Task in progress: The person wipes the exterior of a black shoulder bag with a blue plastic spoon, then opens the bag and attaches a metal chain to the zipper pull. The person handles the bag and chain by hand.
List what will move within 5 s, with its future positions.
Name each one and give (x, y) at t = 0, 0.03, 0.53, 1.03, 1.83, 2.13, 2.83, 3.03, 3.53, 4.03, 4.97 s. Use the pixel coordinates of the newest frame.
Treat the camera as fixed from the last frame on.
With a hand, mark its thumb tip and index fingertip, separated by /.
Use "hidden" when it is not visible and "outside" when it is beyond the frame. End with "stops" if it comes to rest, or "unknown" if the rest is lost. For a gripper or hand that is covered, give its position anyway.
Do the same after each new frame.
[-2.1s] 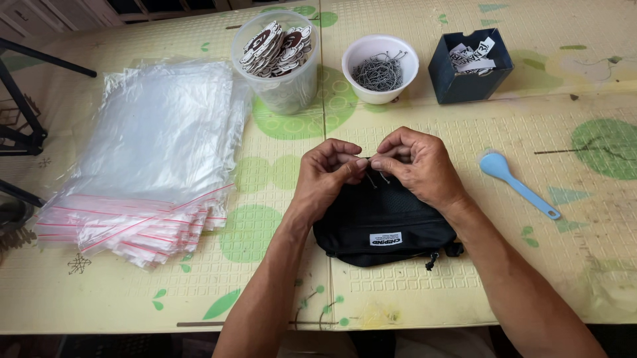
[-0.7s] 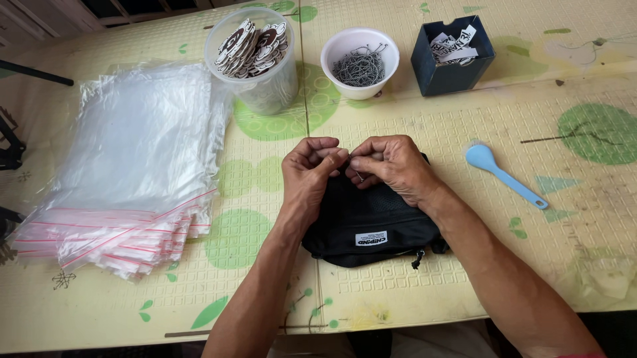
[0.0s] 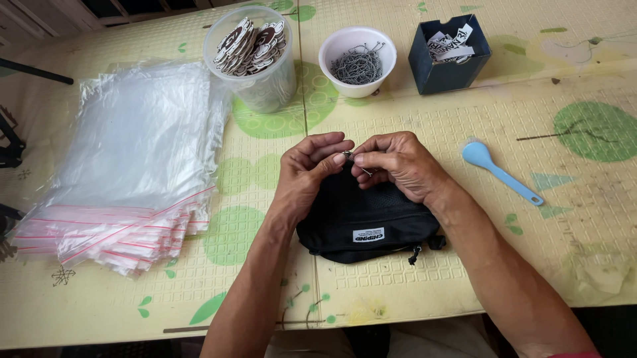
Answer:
small metal chain: (357, 163) (358, 163) (360, 168) (351, 167) (351, 153) (349, 154) (443, 203) (474, 233) (436, 245) (428, 244) (418, 239)
left hand: (345, 155)/(340, 134) (346, 156)/(341, 135) (348, 158)/(343, 138) (345, 156)/(338, 139) (350, 154)/(338, 138) (350, 153)/(338, 138) (394, 205)/(401, 199) (421, 266)/(413, 252) (414, 249)/(423, 245) (403, 235)/(406, 224) (396, 237)/(396, 220)
right hand: (353, 160)/(352, 159) (354, 160)/(352, 160) (353, 166)/(352, 165) (355, 141)/(346, 153) (351, 153)/(348, 152) (352, 153)/(349, 154) (450, 204)/(447, 203) (475, 237)/(478, 236) (441, 246)/(439, 249) (432, 243)/(429, 248) (418, 235)/(415, 241)

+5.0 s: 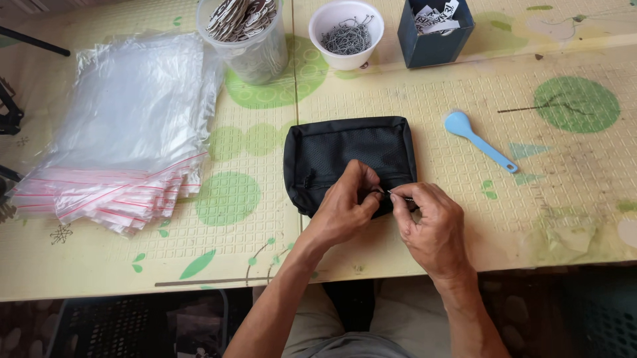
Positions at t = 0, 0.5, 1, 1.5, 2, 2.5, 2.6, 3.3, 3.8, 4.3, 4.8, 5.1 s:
small metal chain: (394, 194) (394, 203) (401, 208) (399, 208) (397, 209) (399, 210) (400, 210) (402, 212) (399, 212) (395, 212) (396, 211) (386, 207)
left hand: (376, 196)/(377, 181) (376, 201)/(370, 180) (378, 206)/(376, 187) (378, 206)/(375, 188) (378, 208)/(372, 188) (377, 205)/(375, 190) (378, 205)/(373, 187) (377, 207)/(378, 195) (381, 206)/(384, 200) (381, 210)/(381, 197) stops
right hand: (395, 190)/(392, 195) (390, 193)/(390, 203) (391, 200)/(389, 210) (389, 202)/(390, 211) (387, 202)/(390, 212) (390, 203)/(391, 208) (390, 204)/(390, 208) (387, 204)/(387, 207) (399, 205)/(393, 203) (391, 212)/(390, 204) (391, 209)/(391, 204) (393, 206)/(387, 205)

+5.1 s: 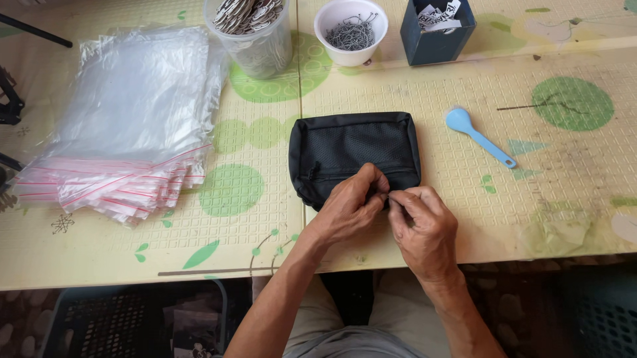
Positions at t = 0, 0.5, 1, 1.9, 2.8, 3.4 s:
left hand: (382, 198)/(384, 187) (389, 201)/(388, 193) (389, 202)/(389, 195) (387, 197)/(386, 188) (386, 197)/(384, 184) (265, 40)/(264, 34)
right hand: (397, 198)/(392, 196) (399, 197)/(395, 195) (414, 202)/(407, 198) (397, 199)/(394, 199) (396, 195)/(393, 202) (394, 195)/(392, 198)

